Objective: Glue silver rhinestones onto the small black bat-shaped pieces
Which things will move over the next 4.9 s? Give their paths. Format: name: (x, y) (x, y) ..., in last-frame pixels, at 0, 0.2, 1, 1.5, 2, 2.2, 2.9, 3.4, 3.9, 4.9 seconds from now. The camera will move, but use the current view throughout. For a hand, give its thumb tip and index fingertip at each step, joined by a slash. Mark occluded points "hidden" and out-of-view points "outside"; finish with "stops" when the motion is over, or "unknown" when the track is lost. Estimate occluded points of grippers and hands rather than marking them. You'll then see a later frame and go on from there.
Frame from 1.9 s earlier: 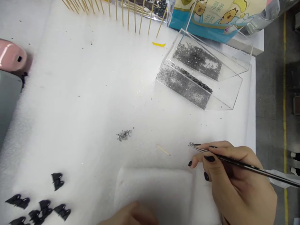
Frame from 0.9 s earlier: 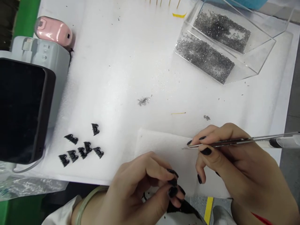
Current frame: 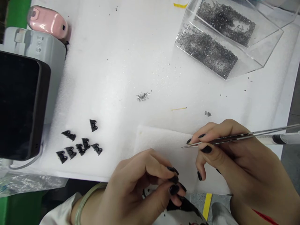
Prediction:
metal tweezers with yellow end: (244, 136) (244, 136) (244, 181) (244, 184) (245, 168) (245, 164) (246, 145) (247, 148) (257, 146) (278, 162)
small black bat-shaped piece: (174, 180) (175, 181) (167, 174) (168, 175) (169, 175) (169, 176) (170, 178) (172, 177) (170, 187) (97, 103)
small black bat-shaped piece: (93, 125) (93, 125) (93, 125) (93, 125) (93, 125) (93, 125) (93, 125) (93, 125) (93, 125) (107, 115)
left hand: (171, 183)/(174, 182) (172, 183)/(175, 185) (169, 175)/(167, 177) (170, 175)/(172, 178) (172, 176)/(169, 181) (173, 176)/(174, 178) (173, 178)/(171, 182) (171, 177)/(169, 186) (167, 191)/(157, 182) (102, 120)/(106, 118)
right hand: (198, 137)/(203, 145) (200, 139)/(201, 149) (191, 173)/(205, 186) (189, 176)/(197, 186) (194, 170)/(201, 180) (195, 169)/(201, 182) (194, 160)/(202, 172) (195, 163)/(203, 179) (203, 144)/(201, 141) (196, 152)/(195, 146)

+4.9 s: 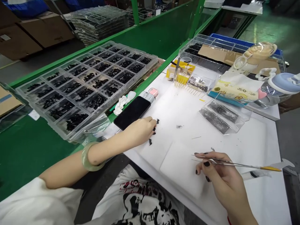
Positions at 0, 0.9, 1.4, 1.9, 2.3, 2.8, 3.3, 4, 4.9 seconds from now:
metal tweezers with yellow end: (237, 165) (213, 113) (209, 118) (205, 118) (204, 118) (208, 132) (215, 151) (214, 159) (216, 151)
small black bat-shaped piece: (154, 129) (194, 171) hidden hidden hidden hidden (180, 156) stops
left hand: (152, 130)/(153, 130) (191, 173)/(199, 168) (193, 172)/(199, 170) (192, 169)/(201, 173) (192, 174)/(200, 170) (184, 164)/(193, 150) (181, 157)/(184, 149) (184, 157)/(186, 149) (180, 158)/(187, 149)
right hand: (205, 156)/(204, 157) (191, 117)/(197, 119) (190, 124)/(193, 124) stops

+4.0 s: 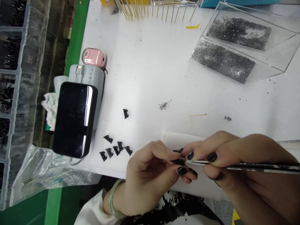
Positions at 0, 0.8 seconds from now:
metal tweezers with yellow end: (248, 167) (254, 152)
left hand: (185, 167)/(183, 160) (178, 166)/(184, 163)
right hand: (205, 165)/(215, 168) (202, 152)/(212, 159)

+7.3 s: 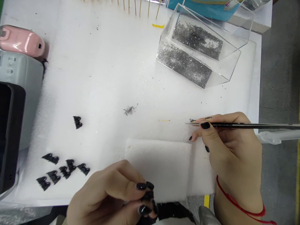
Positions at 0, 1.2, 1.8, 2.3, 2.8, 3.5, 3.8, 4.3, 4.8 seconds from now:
metal tweezers with yellow end: (246, 126) (202, 194) (201, 188) (200, 184) (200, 177) (201, 166) (201, 163) stops
small black bat-shaped piece: (147, 196) (143, 178) (144, 176) (143, 178) (144, 179) (145, 181) stops
left hand: (144, 201)/(146, 196) (150, 179)/(148, 169) (151, 178)/(148, 174) (148, 182)/(147, 175) (148, 184)/(145, 176) (146, 185)/(145, 180) (148, 187)/(145, 180) (147, 184)/(145, 180) (148, 184)/(148, 180)
right hand: (200, 121)/(207, 124) (173, 188)/(178, 188) unknown

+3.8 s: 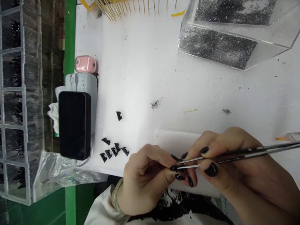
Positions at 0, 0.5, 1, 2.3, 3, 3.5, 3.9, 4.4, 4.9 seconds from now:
metal tweezers with yellow end: (241, 154) (241, 154) (243, 154) (240, 158) (242, 156) (242, 156) (243, 155) (245, 148) (242, 146)
small black bat-shaped piece: (174, 168) (174, 168) (175, 168) (178, 169) (178, 169) (179, 169) (179, 169) (184, 168) (186, 170)
left hand: (178, 174)/(175, 165) (176, 171)/(175, 165) (177, 171)/(178, 165) (180, 171)/(179, 163) (180, 171)/(183, 166) (180, 173)/(183, 166) (180, 172)/(182, 166) (178, 172)/(184, 161) (185, 179)/(194, 160)
right hand: (197, 160)/(211, 164) (195, 157)/(209, 166) (198, 154)/(212, 165) unknown

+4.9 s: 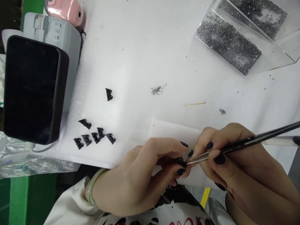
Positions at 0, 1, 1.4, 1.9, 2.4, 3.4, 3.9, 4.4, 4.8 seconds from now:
metal tweezers with yellow end: (247, 142) (248, 144) (248, 141) (250, 143) (248, 144) hidden (209, 153) (187, 117) (203, 130)
small black bat-shaped piece: (181, 162) (182, 162) (181, 162) (181, 162) (180, 161) (178, 159) (174, 203) (175, 168) (174, 165)
left hand: (175, 171)/(197, 153) (169, 169)/(191, 154) (167, 169)/(191, 157) (170, 166)/(185, 150) (169, 166)/(182, 150) (169, 163)/(178, 157) (171, 206)/(175, 223) (173, 167)/(180, 158) (172, 164)/(176, 147)
right hand: (208, 149)/(210, 155) (207, 146)/(214, 156) (208, 146)/(215, 155) (208, 147)/(219, 159) (208, 144)/(220, 156) (246, 154)/(280, 158) (208, 146)/(200, 163) (187, 99)/(189, 92) (257, 160)/(233, 174)

